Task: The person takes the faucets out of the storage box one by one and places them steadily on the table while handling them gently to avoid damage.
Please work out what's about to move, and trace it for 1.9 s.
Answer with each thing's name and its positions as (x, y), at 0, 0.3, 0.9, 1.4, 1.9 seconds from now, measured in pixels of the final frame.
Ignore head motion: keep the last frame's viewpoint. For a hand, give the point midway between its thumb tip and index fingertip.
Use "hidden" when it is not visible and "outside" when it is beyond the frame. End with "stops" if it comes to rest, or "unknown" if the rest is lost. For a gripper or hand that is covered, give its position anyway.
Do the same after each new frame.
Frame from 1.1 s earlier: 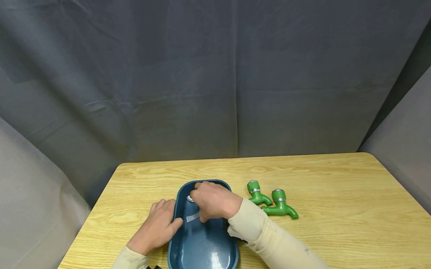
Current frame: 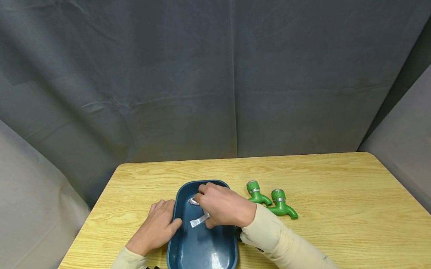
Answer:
chrome faucet with lever handle: (204, 211) (204, 212) (207, 214) (211, 215) (218, 215)
right hand: (209, 210) (207, 210) (211, 211) (214, 210) (220, 210)

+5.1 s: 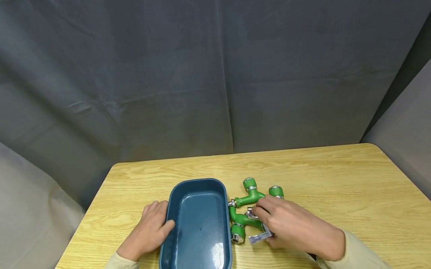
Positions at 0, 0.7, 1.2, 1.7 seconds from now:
chrome faucet with lever handle: (266, 228) (271, 231) (275, 229) (277, 229)
right hand: (265, 222) (272, 226) (276, 226) (280, 227)

